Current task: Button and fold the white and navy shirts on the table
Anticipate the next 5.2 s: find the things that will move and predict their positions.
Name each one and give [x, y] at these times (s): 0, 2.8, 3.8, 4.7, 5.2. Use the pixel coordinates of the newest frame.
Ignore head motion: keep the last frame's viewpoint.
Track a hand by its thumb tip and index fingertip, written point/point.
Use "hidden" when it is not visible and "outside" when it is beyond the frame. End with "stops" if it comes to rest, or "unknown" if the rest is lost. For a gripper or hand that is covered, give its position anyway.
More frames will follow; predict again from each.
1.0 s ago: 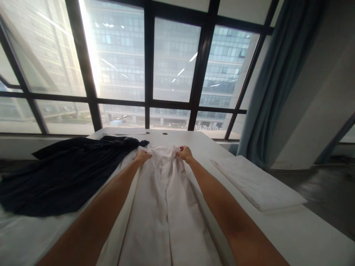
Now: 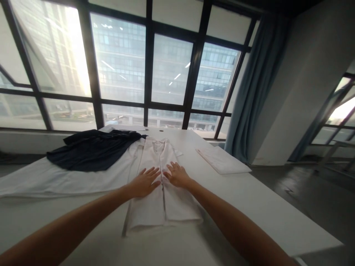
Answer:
white button-up shirt: [162, 181] [155, 169] [151, 171] [155, 171] [171, 194]
right hand: [164, 174]/[166, 167] [171, 158]/[173, 158] [164, 174]/[164, 168] [171, 172]/[174, 175] [189, 181]/[184, 179]

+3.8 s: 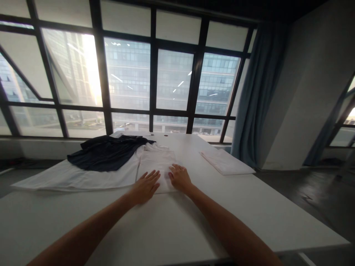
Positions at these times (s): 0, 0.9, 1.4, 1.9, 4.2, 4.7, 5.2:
white button-up shirt: [157, 168] [160, 170] [174, 189] [174, 187] [224, 158] stops
navy short-sleeved shirt: [108, 152] [108, 152] [108, 152] [108, 152] hidden [127, 166] [133, 174]
left hand: [159, 184]/[161, 176] [152, 182]/[153, 175] [155, 182]/[156, 174] [151, 180]/[150, 172] unknown
right hand: [169, 173]/[168, 168] [175, 172]/[178, 175] [192, 180]/[188, 179] [186, 176]/[192, 175] [205, 158]/[207, 158] [190, 162]/[191, 161] [160, 173]/[158, 169]

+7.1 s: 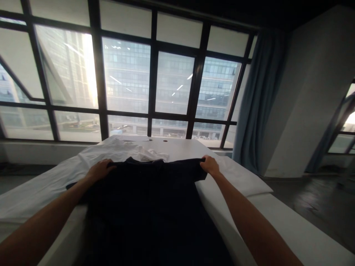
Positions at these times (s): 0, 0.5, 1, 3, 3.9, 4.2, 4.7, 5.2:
navy short-sleeved shirt: [151, 211] [168, 221] [164, 218] [165, 197] [162, 203] [163, 206] stops
left hand: [116, 166]/[114, 164] [117, 181]/[114, 181] [126, 165]/[120, 168] unknown
right hand: [201, 162]/[201, 159] [206, 178]/[205, 174] [190, 165]/[192, 167] [175, 155]/[173, 153] [162, 164]/[160, 163] [162, 169]/[161, 168] stops

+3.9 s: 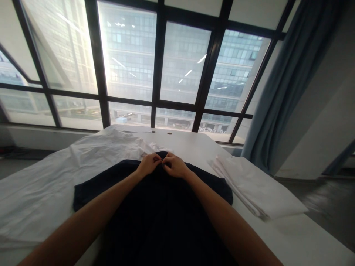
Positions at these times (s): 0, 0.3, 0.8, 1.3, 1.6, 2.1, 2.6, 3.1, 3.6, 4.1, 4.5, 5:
left hand: [161, 160]/[161, 160] [161, 169]/[163, 167] [160, 169]/[156, 169] [162, 169]/[159, 169] [162, 172]/[161, 170] [161, 173]/[162, 170] [161, 174]/[163, 172] [162, 174]/[164, 174] [161, 175]/[163, 174] [159, 170]/[159, 167] [158, 174]/[161, 165] [164, 178]/[163, 170]
right hand: [164, 167]/[162, 165] [164, 173]/[162, 171] [164, 174]/[162, 171] [166, 171]/[164, 169] [166, 171]/[163, 169] [167, 171]/[165, 171] [167, 173]/[164, 174] [165, 172]/[164, 172] [166, 171]/[164, 172] [165, 172]/[168, 174] [170, 174]/[171, 164] [168, 173]/[170, 172]

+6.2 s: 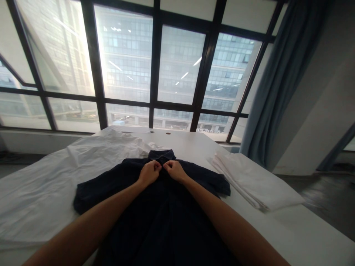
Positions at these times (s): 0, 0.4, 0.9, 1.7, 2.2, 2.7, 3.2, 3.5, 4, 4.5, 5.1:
left hand: [159, 167]/[160, 167] [161, 167]/[160, 169] [163, 167]/[161, 169] [163, 168]/[161, 171] [164, 167]/[162, 173] [162, 168]/[160, 172] [161, 172]/[162, 172] [163, 174]/[162, 175] [164, 180]/[164, 182] [168, 179]/[166, 184] [168, 179]/[167, 183]
right hand: [164, 165]/[164, 168] [164, 168]/[164, 167] [164, 168]/[163, 167] [164, 169]/[164, 169] [164, 169]/[164, 170] [165, 169]/[165, 171] [165, 170]/[166, 171] [171, 177]/[172, 178] stops

